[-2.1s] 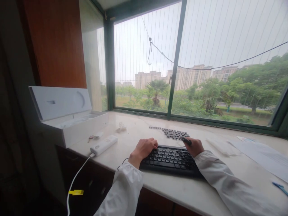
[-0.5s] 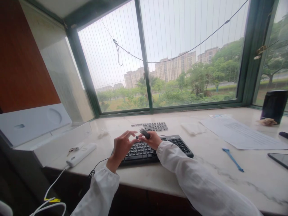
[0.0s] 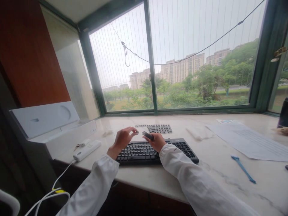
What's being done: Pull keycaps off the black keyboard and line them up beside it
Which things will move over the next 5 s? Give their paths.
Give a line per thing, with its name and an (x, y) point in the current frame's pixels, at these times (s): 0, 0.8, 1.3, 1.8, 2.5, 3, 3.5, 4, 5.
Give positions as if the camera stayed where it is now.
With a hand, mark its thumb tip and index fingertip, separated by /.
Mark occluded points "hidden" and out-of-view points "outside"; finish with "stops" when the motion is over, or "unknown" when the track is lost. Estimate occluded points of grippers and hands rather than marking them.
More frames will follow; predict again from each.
dark grey keycap puller: (148, 136) (144, 149) (143, 150) (143, 150) (150, 142) (153, 136) (153, 133) (169, 127) (145, 123)
small black keycap: (136, 133) (134, 128) stops
left hand: (137, 133)/(137, 132) (133, 126)/(133, 126) (134, 127)/(134, 126) (134, 126)/(134, 125) (133, 127)/(132, 128) (123, 140)/(122, 141) (117, 145)/(116, 149) (124, 139)/(124, 140) (130, 141)/(132, 142)
right hand: (145, 138)/(144, 140) (150, 148)/(147, 145) (149, 149)/(146, 147) (149, 149)/(147, 147) (156, 143)/(155, 141) (159, 139)/(158, 138) (157, 133)/(158, 134) (161, 124)/(160, 131) (138, 123)/(142, 128)

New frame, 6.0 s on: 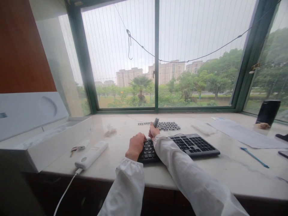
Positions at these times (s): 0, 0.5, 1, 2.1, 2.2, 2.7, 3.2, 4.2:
dark grey keycap puller: hidden (155, 124) (152, 123) (146, 125) (147, 125) (151, 121) (141, 131) (169, 130)
left hand: (143, 140)/(145, 141) (143, 140)/(145, 141) (146, 141)/(146, 140) (144, 139)/(143, 139) (143, 140)/(143, 139) (144, 134)/(144, 134) (138, 133)/(137, 132) (138, 135)/(139, 134)

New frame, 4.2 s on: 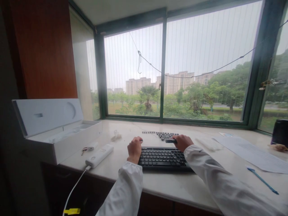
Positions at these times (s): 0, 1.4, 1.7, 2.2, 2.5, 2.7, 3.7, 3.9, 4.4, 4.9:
dark grey keycap puller: (171, 141) (185, 142) (184, 143) stops
small black keycap: (141, 142) hidden hidden hidden (141, 132) stops
left hand: (141, 142)/(142, 141) (142, 132)/(141, 131) (142, 133)/(141, 132) (142, 134)/(141, 132) (142, 133)/(141, 132) (142, 133)/(141, 132) stops
right hand: (175, 141)/(174, 142) (188, 142)/(189, 143) stops

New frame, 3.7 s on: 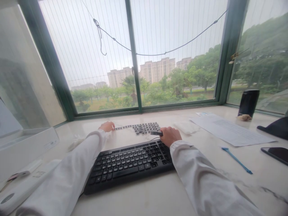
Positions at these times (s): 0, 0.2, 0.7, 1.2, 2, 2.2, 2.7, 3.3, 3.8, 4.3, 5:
dark grey keycap puller: (157, 133) (157, 133) (156, 133) (156, 133) (161, 130) (162, 130) (165, 125) (125, 121) (123, 128) (126, 129) (105, 136)
left hand: (114, 130)/(114, 128) (114, 130)/(114, 129) (114, 130)/(114, 129) (112, 129)/(111, 127) (108, 140)/(108, 139) (101, 146)/(103, 147) (109, 155)/(112, 154) (106, 154)/(110, 154) (106, 153)/(110, 154) (106, 153)/(110, 153) (105, 154)/(107, 153)
right hand: (162, 134)/(162, 135) (163, 134)/(163, 135) (162, 135)/(162, 135) (163, 135)/(163, 135) (163, 129)/(164, 133) (162, 130)/(162, 133) (156, 125)/(157, 126) (117, 120)/(122, 129) (116, 127)/(119, 134) (121, 129)/(119, 132) (98, 135)/(104, 144)

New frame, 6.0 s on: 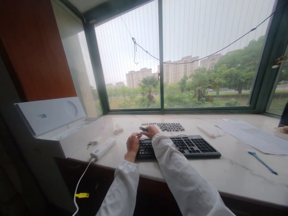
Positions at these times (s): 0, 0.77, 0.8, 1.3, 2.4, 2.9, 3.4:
dark grey keycap puller: (144, 129) (145, 128) (145, 127) (160, 130) (201, 135) (199, 134) (198, 134)
small black keycap: (140, 136) (140, 134) (140, 134) (137, 137) (137, 137) (139, 129) (139, 124)
left hand: (140, 135)/(140, 135) (141, 135)/(140, 133) (141, 135)/(140, 134) (139, 137)/(139, 136) (139, 133)/(138, 132) (138, 126)/(137, 125) (140, 125)/(140, 124)
right hand: (141, 133)/(145, 133) (142, 130)/(143, 133) (142, 130)/(143, 132) (160, 133)/(162, 134) (203, 138)/(206, 137) (201, 136)/(204, 137) (200, 137)/(204, 138)

